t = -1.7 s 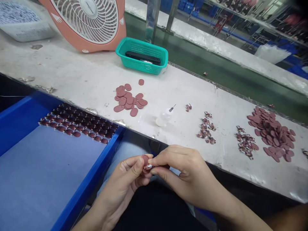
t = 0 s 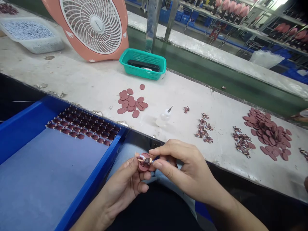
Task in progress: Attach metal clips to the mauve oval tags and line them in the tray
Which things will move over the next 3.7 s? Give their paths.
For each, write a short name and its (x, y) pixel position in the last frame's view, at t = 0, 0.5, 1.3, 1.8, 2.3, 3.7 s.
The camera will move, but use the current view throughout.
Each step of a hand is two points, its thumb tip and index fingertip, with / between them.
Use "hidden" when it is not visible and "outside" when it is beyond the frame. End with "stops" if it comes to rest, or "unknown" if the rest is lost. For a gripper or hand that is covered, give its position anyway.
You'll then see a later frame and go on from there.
mauve oval tag: (144, 162) (148, 144) (76, 144) (78, 144) (77, 143) (87, 135)
metal clip: (146, 160) (145, 152) (78, 142) (80, 141) hidden hidden
clear glue bottle with needle tip: (164, 119) (164, 119) (164, 119) (164, 119) (164, 119) (174, 132)
mauve oval tag: (136, 114) (136, 114) (136, 114) (136, 114) (136, 114) (140, 133)
left hand: (144, 156)/(145, 161) (134, 147)/(140, 147) (83, 140)/(81, 142) (84, 141)/(80, 142) (85, 139)/(80, 141) (135, 133)/(138, 129)
right hand: (154, 162)/(147, 156) (150, 154)/(146, 149) (136, 161)/(130, 158) (138, 158)/(133, 156) (140, 157)/(135, 155) (166, 135)/(166, 129)

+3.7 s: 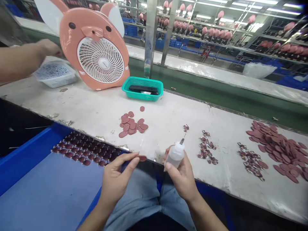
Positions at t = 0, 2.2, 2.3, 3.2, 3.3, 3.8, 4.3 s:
clear glue bottle with needle tip: (175, 157) (205, 173) (203, 193) (196, 202) (196, 203) (197, 199) (199, 201)
mauve oval tag: (141, 158) (142, 175) (143, 178) (145, 184) stops
left hand: (136, 159)/(139, 155) (138, 172)/(143, 165) (139, 175)/(144, 167) (142, 183)/(148, 172) stops
right hand: (166, 161)/(167, 154) (202, 182)/(193, 158) (200, 206)/(191, 173) (190, 210)/(185, 184) (192, 209)/(186, 184) (194, 212)/(188, 181) (194, 209)/(188, 182)

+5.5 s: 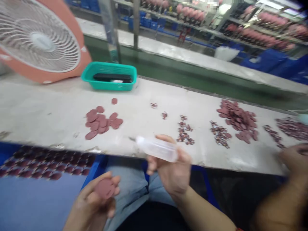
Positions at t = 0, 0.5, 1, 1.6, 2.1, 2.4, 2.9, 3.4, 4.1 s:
clear glue bottle with needle tip: (159, 149) (135, 138) stops
mauve oval tag: (105, 189) (112, 182) (118, 177) (129, 191) (123, 196) (125, 197) (120, 209) (110, 222) (117, 187)
metal clip: hidden hidden (175, 157) (145, 182) (130, 195) (129, 202) (126, 220) outside (121, 190)
right hand: (171, 150)/(155, 138) (157, 140)/(161, 126) (180, 162)/(175, 153) (146, 187)/(140, 178) (134, 195)/(126, 193) (135, 199)/(119, 205) (134, 215)/(120, 225) (129, 229)/outside (126, 189)/(118, 195)

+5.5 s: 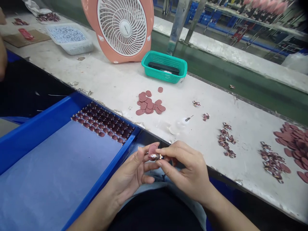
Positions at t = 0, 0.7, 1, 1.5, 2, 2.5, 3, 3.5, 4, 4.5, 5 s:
clear glue bottle with needle tip: (177, 127) (177, 127) (177, 127) (177, 127) (177, 127) (177, 127) (177, 127) (177, 127) (177, 127) (177, 127) (188, 133)
mauve oval tag: (154, 150) (132, 139) (129, 138) (131, 141) (135, 145) (130, 143) (97, 139) (99, 140) (99, 138) hidden hidden
metal clip: (155, 157) (127, 148) (122, 142) (123, 143) (129, 144) (121, 143) (101, 137) (102, 138) hidden hidden hidden
mauve oval tag: (140, 112) (140, 112) (140, 112) (140, 112) (140, 112) (140, 112) (140, 112) (140, 112) (140, 112) (140, 112) (144, 125)
left hand: (145, 148)/(155, 147) (135, 148)/(128, 147) (125, 142)/(124, 144) (128, 143)/(124, 147) (134, 145)/(129, 148) (123, 145)/(119, 148) (104, 139)/(101, 140) (104, 138)/(101, 140) (105, 137)/(103, 137) (109, 131)/(108, 131) (138, 129)/(144, 125)
right hand: (160, 159)/(155, 153) (134, 151)/(131, 143) (128, 152)/(125, 147) (136, 143)/(128, 133) (139, 149)/(131, 136) (136, 148)/(135, 130) (145, 156)/(141, 145) (146, 153)/(141, 147) (150, 154)/(145, 147) (174, 151)/(173, 144) (176, 134)/(177, 131)

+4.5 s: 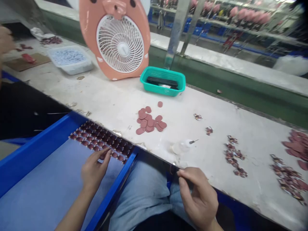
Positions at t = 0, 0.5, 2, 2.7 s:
clear glue bottle with needle tip: (180, 148) (197, 156) (256, 225) (250, 222)
mauve oval tag: (141, 131) (147, 145) (178, 184) (176, 185)
left hand: (111, 149)/(109, 148) (140, 149)/(147, 145) (175, 188)/(175, 172) (174, 188)/(174, 173)
right hand: (182, 176)/(180, 170) (182, 156)/(183, 152) outside/(231, 197) outside/(229, 197)

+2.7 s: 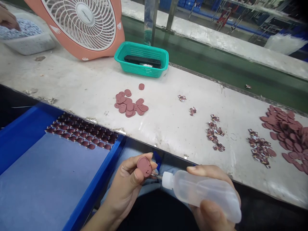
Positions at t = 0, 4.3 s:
clear glue bottle with needle tip: (205, 193) (165, 114)
mauve oval tag: (144, 167) (153, 156)
left hand: (141, 171)/(148, 157) (153, 151)/(151, 144)
right hand: (209, 205)/(194, 172) (226, 154)/(214, 144)

